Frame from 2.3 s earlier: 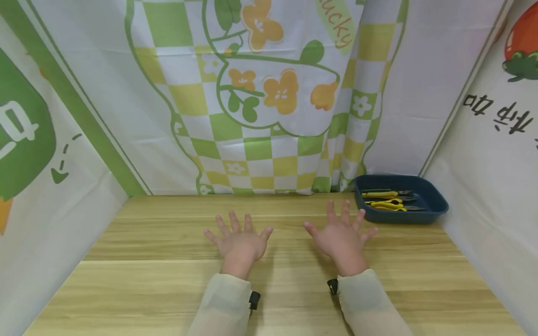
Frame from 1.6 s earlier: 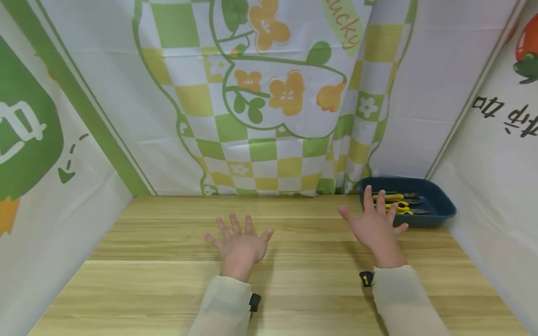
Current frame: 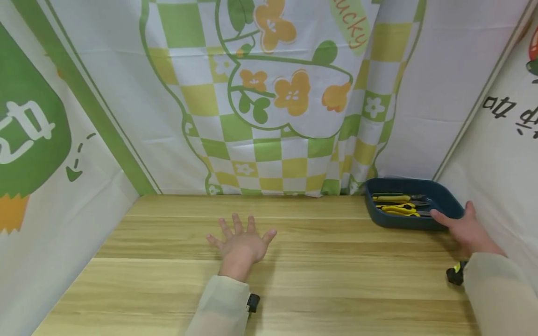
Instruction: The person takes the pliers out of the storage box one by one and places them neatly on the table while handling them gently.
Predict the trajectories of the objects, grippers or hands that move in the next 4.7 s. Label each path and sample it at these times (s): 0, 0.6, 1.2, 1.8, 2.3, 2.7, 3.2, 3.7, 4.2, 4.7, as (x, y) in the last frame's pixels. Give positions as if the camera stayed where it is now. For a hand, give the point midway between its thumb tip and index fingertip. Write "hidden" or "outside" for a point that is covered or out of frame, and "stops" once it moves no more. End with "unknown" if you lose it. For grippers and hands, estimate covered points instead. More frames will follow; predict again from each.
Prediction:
dark blue storage box: (414, 203) (414, 205) (408, 211) (404, 214) (401, 215) (393, 216) (382, 219) (372, 222) (357, 228) (348, 233)
yellow and black needle-nose pliers: (411, 213) (410, 214) (404, 220) (400, 225) (398, 225) (390, 226) (379, 230) (369, 233) (355, 240) (346, 247)
right hand: (442, 204) (441, 209) (432, 213) (428, 213) (425, 213) (416, 214) (405, 218) (395, 221) (382, 227) (374, 233)

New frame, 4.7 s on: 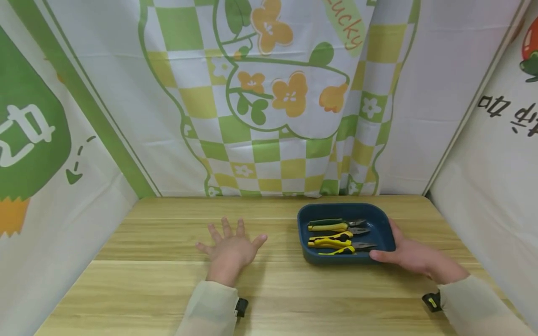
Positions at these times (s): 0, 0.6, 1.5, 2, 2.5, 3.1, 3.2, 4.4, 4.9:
dark blue storage box: (346, 232) (335, 241) (332, 244) (325, 248) (314, 254) (310, 259) stops
yellow and black needle-nose pliers: (345, 246) (334, 256) (332, 258) (325, 263) (314, 271) (308, 277) stops
left hand: (247, 225) (246, 225) (239, 225) (239, 223) (232, 223) (228, 221) (228, 222) (248, 209) (271, 219)
right hand: (372, 232) (363, 240) (361, 241) (354, 244) (343, 250) (344, 255) stops

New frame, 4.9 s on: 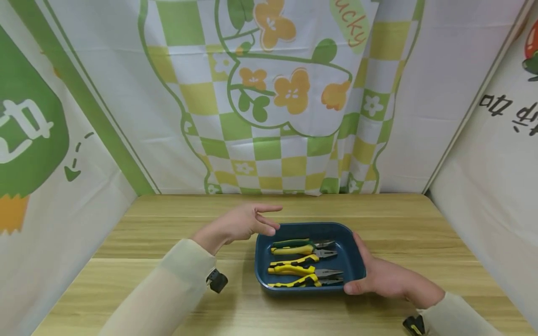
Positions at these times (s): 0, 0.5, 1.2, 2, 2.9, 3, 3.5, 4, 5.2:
yellow and black needle-nose pliers: (308, 274) (308, 274) (308, 274) (308, 274) (309, 274) (309, 275) (309, 279) (307, 271) (283, 225)
left hand: (272, 217) (280, 234) (282, 250) (284, 263) (283, 264) (282, 263) (283, 265) (281, 254) (262, 227)

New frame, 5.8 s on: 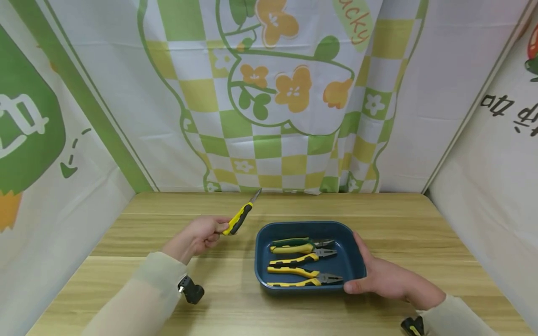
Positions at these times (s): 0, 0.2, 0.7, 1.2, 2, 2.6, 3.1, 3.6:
yellow and black needle-nose pliers: (242, 214) (232, 221) (224, 230) (227, 230) (234, 233) (236, 232) (235, 231) (225, 234)
left hand: (225, 220) (214, 228) (205, 237) (210, 243) (210, 246) (231, 238) (230, 245) (216, 246)

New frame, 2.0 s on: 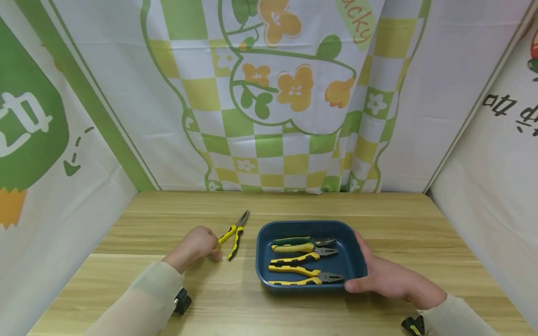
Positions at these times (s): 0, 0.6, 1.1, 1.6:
left hand: (212, 244) (232, 237) (232, 243) (217, 245)

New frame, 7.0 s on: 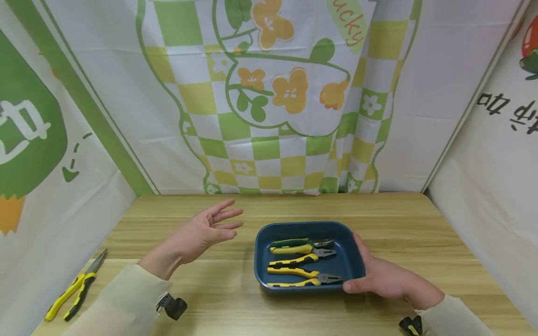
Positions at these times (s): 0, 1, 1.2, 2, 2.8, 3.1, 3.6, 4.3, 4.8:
left hand: (229, 215) (286, 246) (293, 250) (302, 263) (301, 267) (301, 268) (301, 266) (296, 267) (288, 272)

